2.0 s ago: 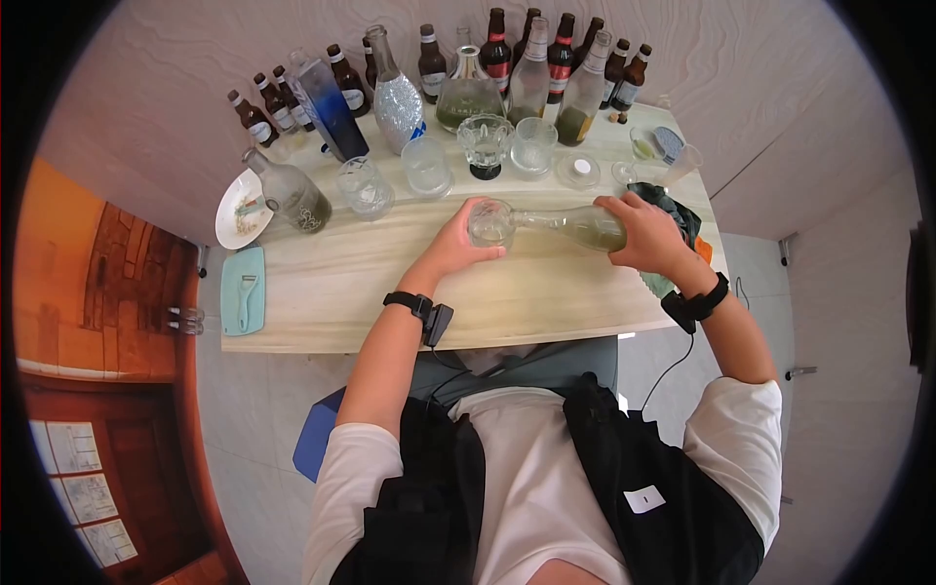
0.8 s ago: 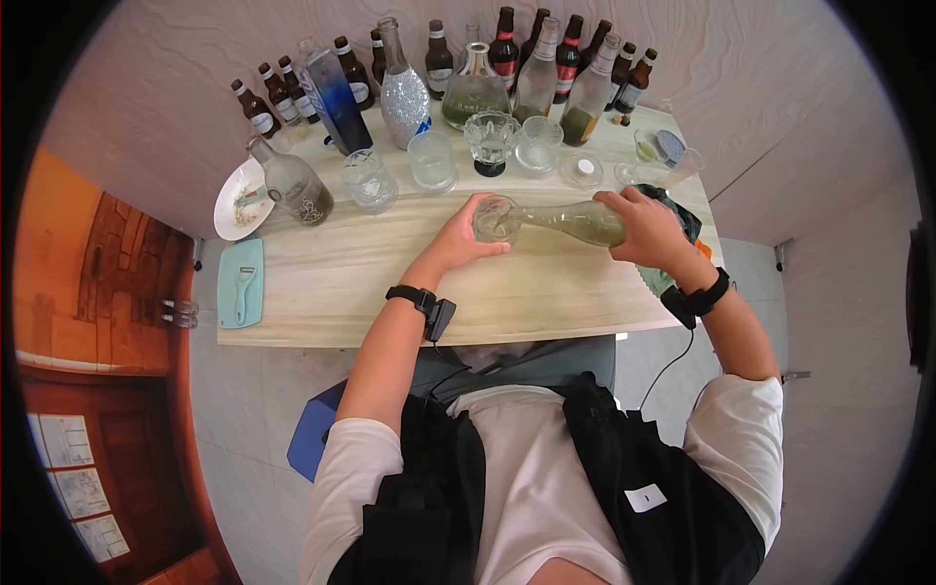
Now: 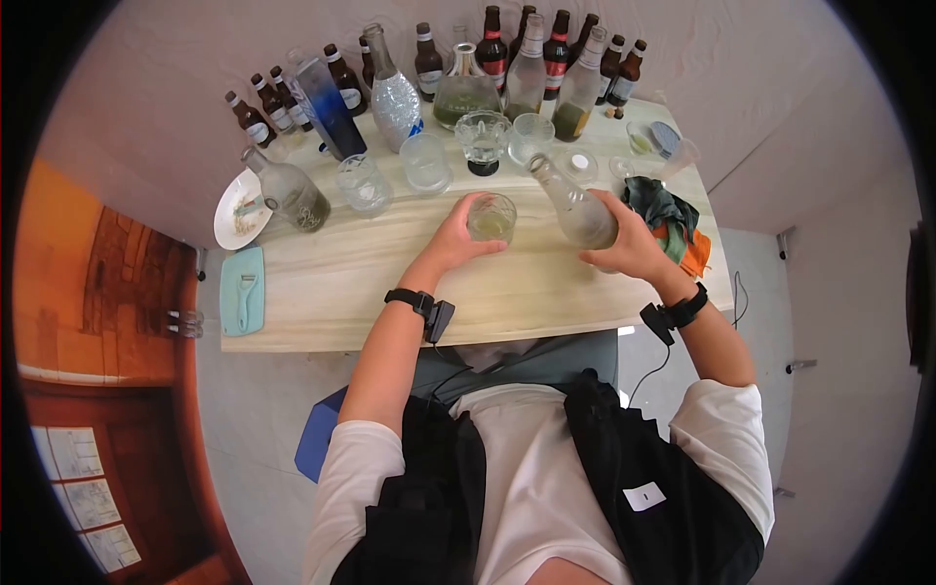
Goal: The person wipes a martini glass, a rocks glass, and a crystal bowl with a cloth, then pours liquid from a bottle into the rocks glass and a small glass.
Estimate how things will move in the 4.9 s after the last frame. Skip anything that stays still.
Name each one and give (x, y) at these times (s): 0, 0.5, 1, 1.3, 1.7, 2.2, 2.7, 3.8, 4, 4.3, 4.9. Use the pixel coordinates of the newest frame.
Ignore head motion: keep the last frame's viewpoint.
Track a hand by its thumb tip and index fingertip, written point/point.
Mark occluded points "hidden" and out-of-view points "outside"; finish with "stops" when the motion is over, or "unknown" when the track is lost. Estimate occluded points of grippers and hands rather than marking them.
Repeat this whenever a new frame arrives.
clear long-neck glass bottle: (578, 209) (574, 219) (552, 225) (543, 225) (543, 230) (543, 230) (543, 230) (543, 230) (543, 230) (544, 230) (591, 215)
patterned rocks glass: (491, 221) (490, 220) (495, 210) (491, 207) (497, 205) (534, 200) (582, 203) (587, 150) stops
left hand: (504, 247)/(490, 194) (491, 245)/(483, 182) (496, 238)/(482, 182) (490, 234)/(477, 188) (480, 236)/(480, 197) (485, 245)/(497, 204) stops
right hand: (587, 254)/(586, 196) (561, 260)/(570, 199) (542, 267)/(548, 202) (546, 271)/(545, 202) (549, 228)/(544, 183) (536, 224)/(533, 173) (579, 227)/(590, 182) (590, 168)/(614, 138) (596, 196)/(607, 159) (545, 282)/(533, 219) (572, 261)/(576, 215)

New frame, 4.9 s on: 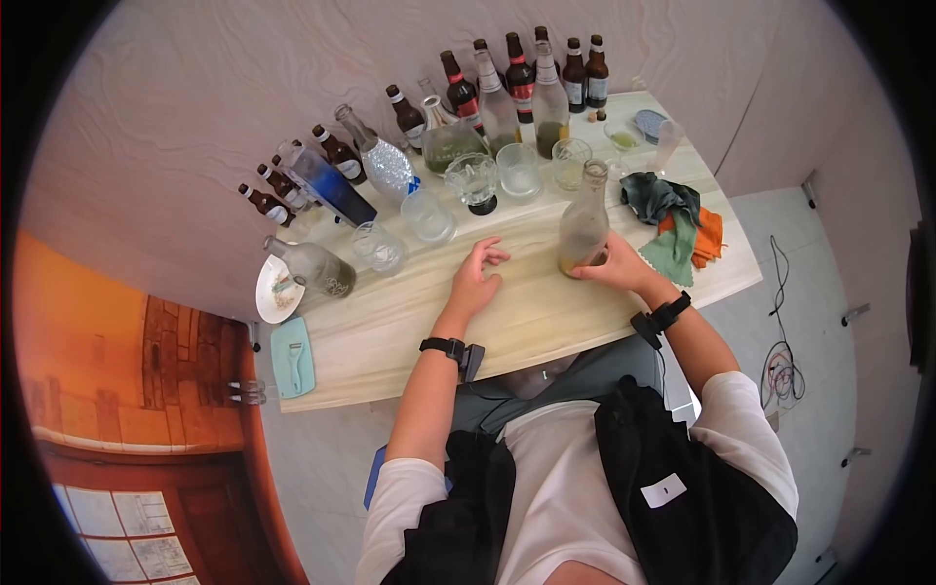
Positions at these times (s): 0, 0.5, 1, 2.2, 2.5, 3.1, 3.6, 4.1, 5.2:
clear long-neck glass bottle: (584, 228) (617, 201) (618, 200) (616, 201) (616, 198) (617, 200) (616, 201) (616, 202) (571, 252)
small frosted glass tumbler: (518, 168) (518, 168) (518, 168) (521, 171) (525, 180) (508, 252) (499, 265) stops
left hand: (495, 278)/(498, 241) (502, 265)/(497, 231) (536, 220)/(490, 198) (545, 183)/(499, 176) (547, 192)/(507, 179) (526, 274)/(503, 238) (516, 291)/(494, 251) stops
right hand: (576, 277)/(573, 232) (603, 245)/(612, 204) (603, 246)/(614, 205) (601, 246)/(612, 204) (601, 246)/(612, 204) (600, 245)/(610, 206) (598, 245)/(608, 209) (601, 234)/(613, 184) (600, 276)/(585, 225)

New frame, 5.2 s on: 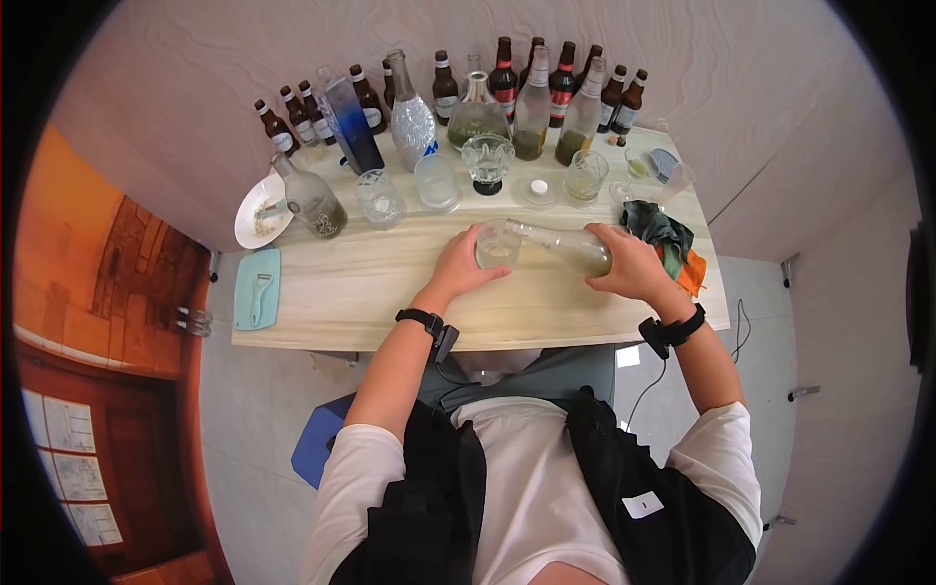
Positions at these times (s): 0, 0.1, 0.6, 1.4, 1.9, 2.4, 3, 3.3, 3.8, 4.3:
clear long-neck glass bottle: (573, 249) (573, 250) (577, 253) (580, 253) (577, 254) (575, 255) (591, 226) (609, 209) stops
right hand: (593, 278)/(591, 229) (594, 280)/(591, 231) (605, 284)/(597, 234) (612, 282)/(601, 234) unknown

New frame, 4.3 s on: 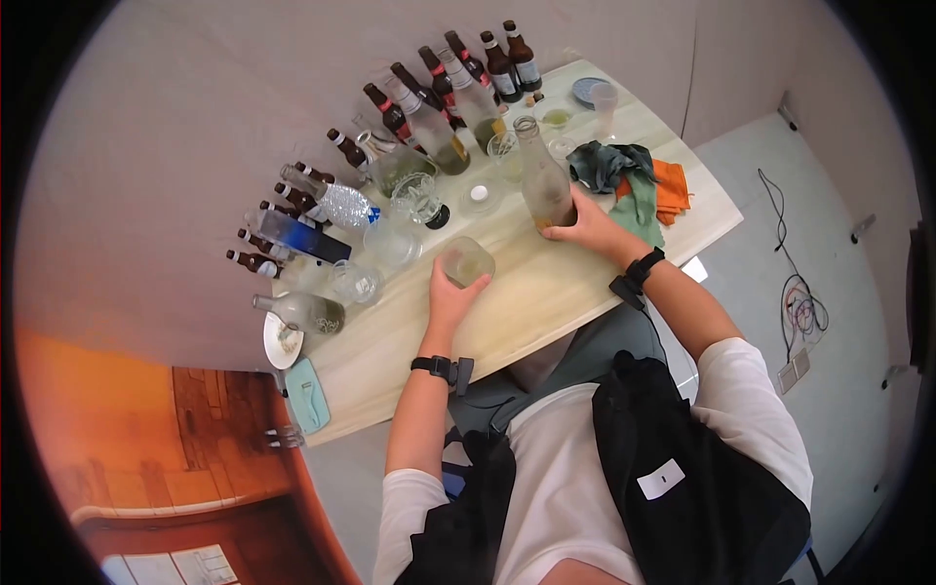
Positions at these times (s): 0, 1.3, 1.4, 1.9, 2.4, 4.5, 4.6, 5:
small frosted glass tumbler: (467, 263) (472, 183) (471, 183) (463, 178) stops
left hand: (488, 277)/(457, 251) (496, 198)/(453, 185) (498, 207)/(451, 192) (490, 208)/(449, 197) (479, 254)/(469, 234) (457, 275)/(458, 273) stops

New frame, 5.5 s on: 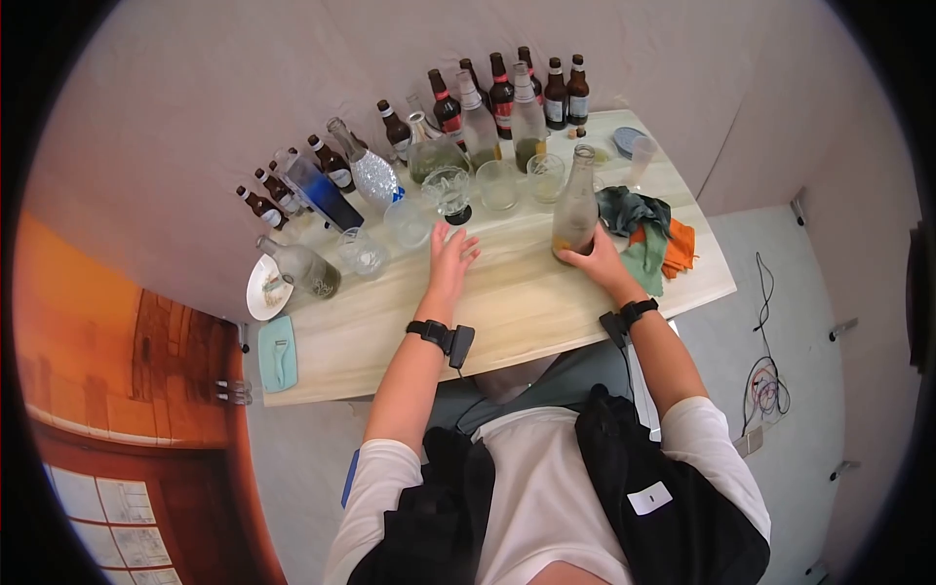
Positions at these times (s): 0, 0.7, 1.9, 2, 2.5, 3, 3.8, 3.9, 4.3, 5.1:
clear long-neck glass bottle: (576, 209) (574, 211) (576, 210) (576, 210) (577, 210) (577, 209) (570, 218) (563, 220) (527, 236) (534, 250)
crystal goblet with black base: (449, 195) (447, 193) (463, 276) stops
left hand: (463, 233)/(442, 222) (471, 211)/(435, 198) (467, 308)/(471, 267) (465, 307)/(470, 267) (460, 303)/(457, 265) (457, 288)/(457, 276) (464, 300)/(460, 275) stops
right hand: (561, 253)/(575, 215) (563, 254)/(575, 215) (559, 254)/(572, 216) (559, 254)/(572, 216) (559, 254)/(573, 217) (559, 254)/(572, 220) (557, 244)/(567, 195) (553, 250)/(561, 201) (548, 268)/(540, 214) (569, 270)/(544, 223)

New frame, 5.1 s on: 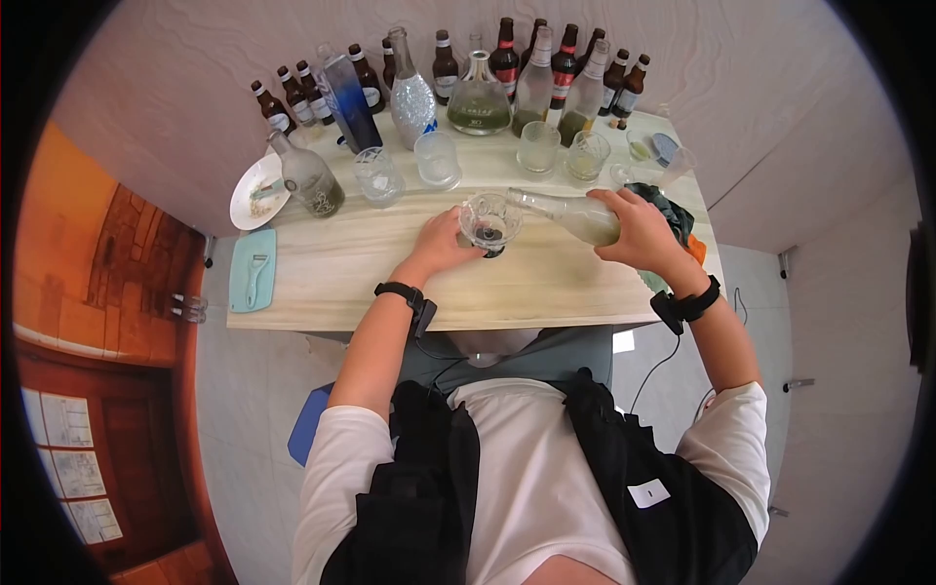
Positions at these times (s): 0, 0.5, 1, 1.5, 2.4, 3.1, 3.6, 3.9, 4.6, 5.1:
clear long-neck glass bottle: (578, 218) (577, 225) (579, 225) (580, 223) (582, 221) (579, 220) (570, 216) (591, 198) (609, 186) (604, 184)
right hand: (607, 248)/(594, 196) (610, 255)/(592, 204) (617, 253)/(598, 203) (619, 251)/(598, 201) (622, 249)/(598, 198) (619, 248)/(595, 197) (592, 251)/(580, 196) (583, 230)/(593, 179) (586, 205)/(607, 173) (583, 209)/(611, 173)

